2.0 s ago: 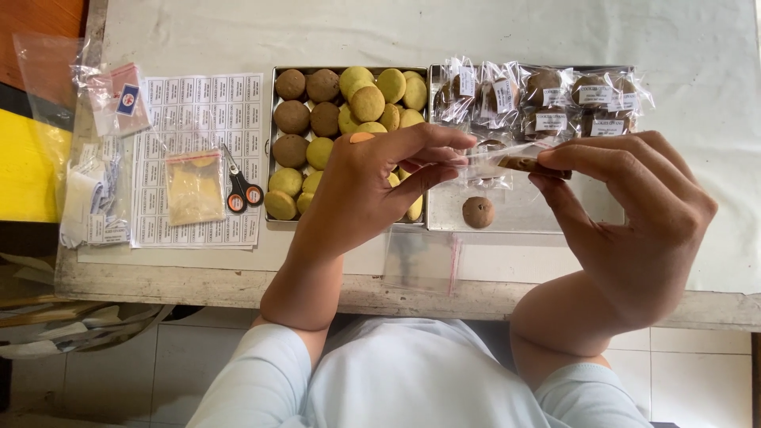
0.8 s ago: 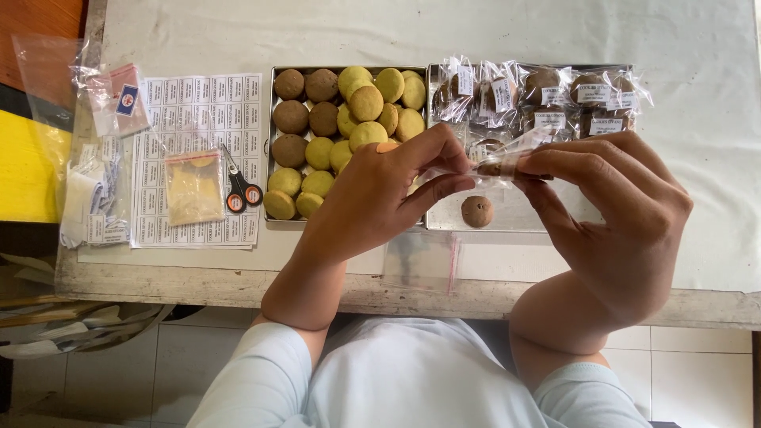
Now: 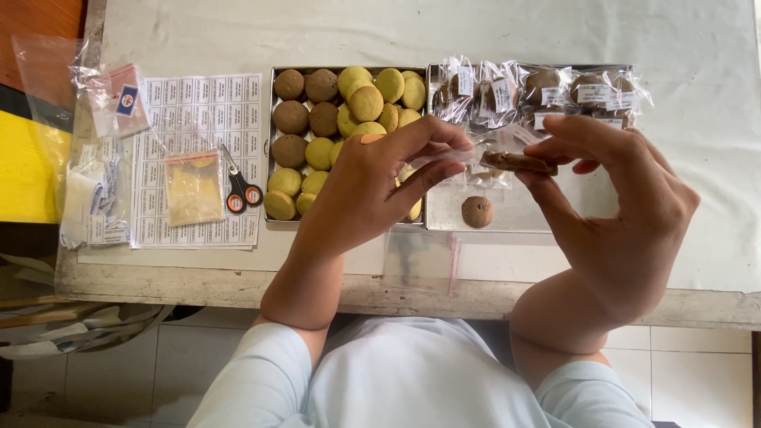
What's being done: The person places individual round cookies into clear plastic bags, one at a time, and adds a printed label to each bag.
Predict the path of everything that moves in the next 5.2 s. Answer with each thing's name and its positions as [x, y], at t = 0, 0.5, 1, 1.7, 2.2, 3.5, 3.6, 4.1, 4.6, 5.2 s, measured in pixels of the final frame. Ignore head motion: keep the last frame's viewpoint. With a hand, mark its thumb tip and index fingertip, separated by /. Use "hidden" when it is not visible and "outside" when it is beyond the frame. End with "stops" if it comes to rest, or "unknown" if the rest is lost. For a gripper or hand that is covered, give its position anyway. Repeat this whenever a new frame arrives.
round brown cookie: [518, 163] [586, 154] [542, 176] [545, 145] [515, 146] [476, 168] [468, 170] [456, 183] [477, 174] [478, 178]
clear plastic bag: [470, 160] [461, 163] [448, 162] [449, 153] [462, 148] [479, 157] [475, 157] [477, 158] [480, 151] [483, 151]
left hand: [460, 167]/[460, 150] [454, 168]/[454, 157] [455, 162]/[451, 145] [456, 151]/[455, 130] [465, 154]/[468, 133] [481, 140]/[491, 131] [480, 139]/[487, 136] [465, 135]/[482, 136] [474, 164]/[479, 129] [474, 171]/[480, 159]
right hand: [525, 155]/[557, 129] [597, 148]/[628, 135] [545, 167]/[598, 149] [551, 144]/[607, 120] [523, 149]/[561, 111] [512, 154]/[543, 102] [491, 171]/[537, 106] [480, 164]/[563, 103] [515, 146]/[571, 104] [518, 141]/[584, 96]

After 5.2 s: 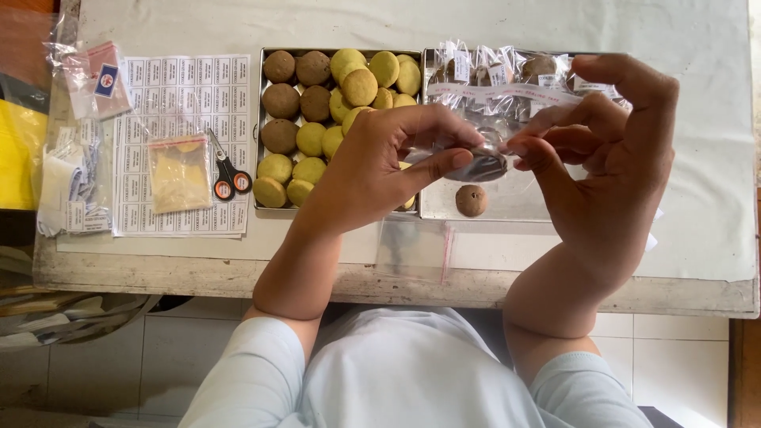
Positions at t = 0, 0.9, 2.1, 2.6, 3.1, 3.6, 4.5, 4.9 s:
round brown cookie: [476, 166] [450, 161] [415, 147] [408, 149] [405, 148] [412, 150] [447, 153] [450, 152]
clear plastic bag: [482, 138] [462, 128] [430, 117] [424, 119] [421, 118] [427, 120] [465, 121] [469, 121]
small white printed label: hidden hidden hidden hidden [660, 213] [697, 150] [543, 121] [555, 120]
left hand: [472, 159]/[479, 147] [442, 134]/[449, 134] [407, 117]/[415, 122] [401, 119]/[408, 121] [398, 117]/[406, 119] [405, 120]/[412, 124] [449, 125]/[453, 133] [455, 123]/[459, 136]
right hand: [518, 128]/[588, 81] [647, 91]/[698, 62] [636, 202]/[661, 192] [650, 207]/[657, 202] [657, 210]/[670, 203] [696, 151]/[708, 138] [551, 119]/[565, 110] [566, 103]/[599, 99]

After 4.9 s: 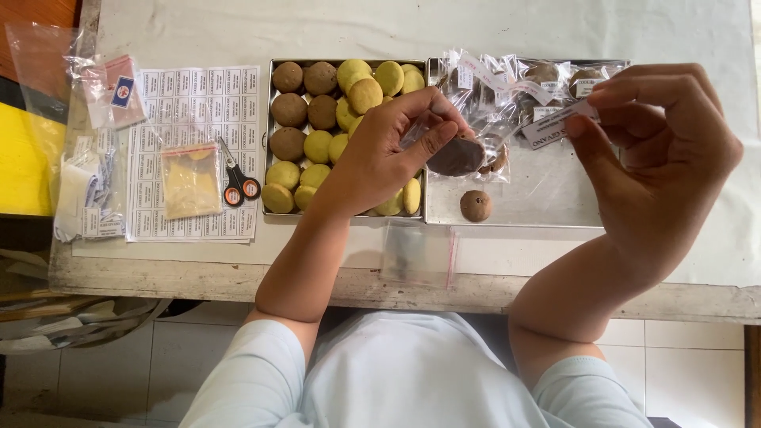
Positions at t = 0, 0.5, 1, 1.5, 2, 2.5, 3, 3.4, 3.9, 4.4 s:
round brown cookie: [454, 156] [454, 156] [462, 171] [459, 171] [454, 170] [454, 168] [452, 167] [454, 174] [446, 219] [494, 158]
clear plastic bag: [473, 125] [474, 127] [478, 140] [480, 151] [479, 153] [475, 151] [475, 147] [481, 148] [465, 198] [513, 139]
small white printed label: [558, 124] [575, 123] [517, 119] [493, 145] [482, 158] [479, 157] hidden hidden hidden [509, 169]
left hand: [459, 127]/[463, 139] [457, 129]/[459, 137] [471, 151]/[474, 152] [465, 159]/[481, 137] [469, 155]/[489, 143] [467, 146]/[492, 136] [470, 138]/[499, 130] [460, 127]/[492, 134] [492, 176]/[505, 183] [490, 184]/[511, 158]
right hand: [569, 107]/[601, 102] [577, 117]/[605, 105] [519, 129]/[547, 119] [515, 145]/[517, 138] [488, 159]/[487, 151] [489, 154]/[489, 144] [514, 158]/[494, 163] [607, 133]/[568, 111] [485, 187]/[489, 192] [535, 118]/[571, 99]

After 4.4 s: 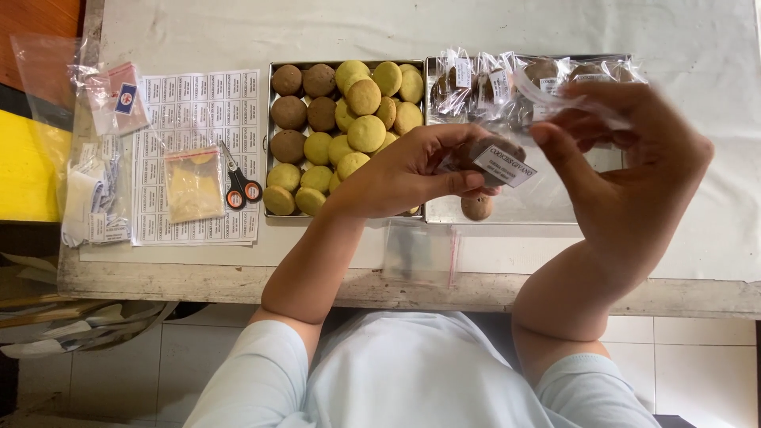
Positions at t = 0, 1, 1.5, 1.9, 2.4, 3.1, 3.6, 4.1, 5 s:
round brown cookie: hidden [473, 150] [431, 142] [401, 145] [417, 129] [433, 113] [430, 95] [448, 81] [444, 62]
clear plastic bag: [509, 137] [502, 130] [476, 122] [444, 120] [461, 114] [460, 107] [453, 114] [468, 106] [468, 95]
small white printed label: [505, 166] [487, 165] [457, 150] [433, 156] [450, 145] [453, 131] [452, 130] [473, 125] [473, 115]
left hand: [486, 183]/[507, 156] [466, 138]/[503, 124] [432, 112]/[462, 111] [411, 109]/[386, 83] [437, 131]/[440, 93] [435, 120]/[437, 93] [434, 118]/[431, 112] [466, 146]/[444, 57] [459, 132]/[439, 119]
right hand: [530, 116]/[566, 96] [524, 114]/[586, 88] [516, 100]/[582, 66] [508, 91]/[571, 72] [531, 109]/[517, 98] [492, 104]/[513, 80] [484, 108]/[498, 98] [509, 80]/[525, 104] [534, 70]/[534, 87]

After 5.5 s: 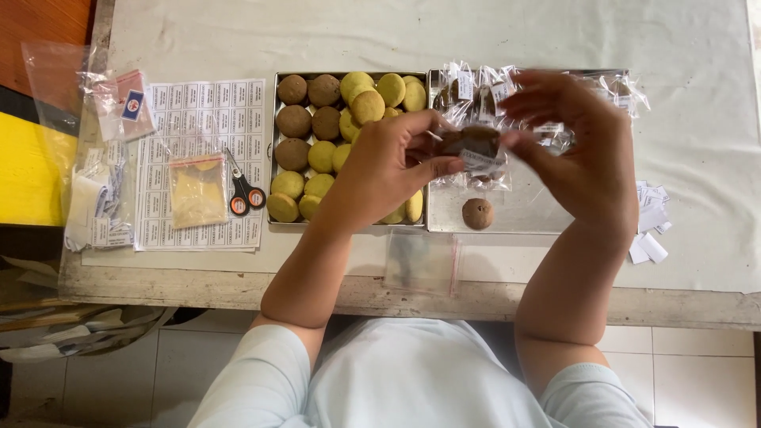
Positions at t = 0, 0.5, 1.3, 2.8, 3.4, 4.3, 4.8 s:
round brown cookie: [468, 143] [494, 157] [482, 159] stops
clear plastic bag: [471, 143] [494, 157] [481, 162] stops
clear plastic bag: hidden hidden [422, 261] [415, 255] [497, 152] [462, 158] [453, 154]
left hand: [466, 170]/[456, 151] [440, 128]/[422, 79] [391, 104]/[383, 90] [419, 147]/[423, 120] [465, 187]/[460, 136] [453, 157]/[450, 134] [456, 166]/[450, 132]
right hand: [494, 133]/[514, 81] [497, 152]/[518, 141] [443, 206]/[436, 206] [419, 265]/[415, 260] [553, 93]/[547, 99] [494, 159]/[531, 137] [478, 163]/[518, 125]

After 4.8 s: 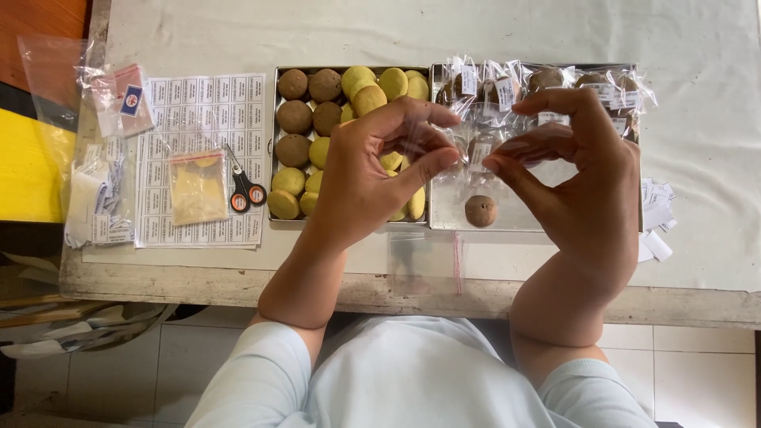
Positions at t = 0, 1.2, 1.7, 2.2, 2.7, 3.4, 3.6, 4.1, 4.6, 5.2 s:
clear plastic bag: [458, 149] [439, 146] [445, 137] [457, 122] [457, 121] [451, 119] [450, 121] [444, 127] [448, 132] [450, 147]
round brown cookie: [480, 210] [480, 210] [480, 210] [480, 210] [480, 208] [467, 205] [478, 186] [493, 142] [469, 127] [464, 137]
left hand: [461, 160]/[455, 126] [446, 146]/[451, 98] [451, 128]/[459, 100] [436, 114]/[449, 103] [427, 106]/[439, 101] [421, 105]/[434, 104] [421, 105]/[434, 104] [433, 116]/[444, 120] [446, 128]/[464, 112] [439, 142]/[475, 112]
right hand: [483, 158]/[525, 118] [438, 191]/[455, 186] [429, 182]/[433, 171] [469, 167]/[483, 149] [468, 215]/[500, 212] [468, 213]/[462, 197] [481, 201]/[474, 171] [479, 156]/[500, 119] [459, 124]/[475, 110] [458, 131]/[464, 114]

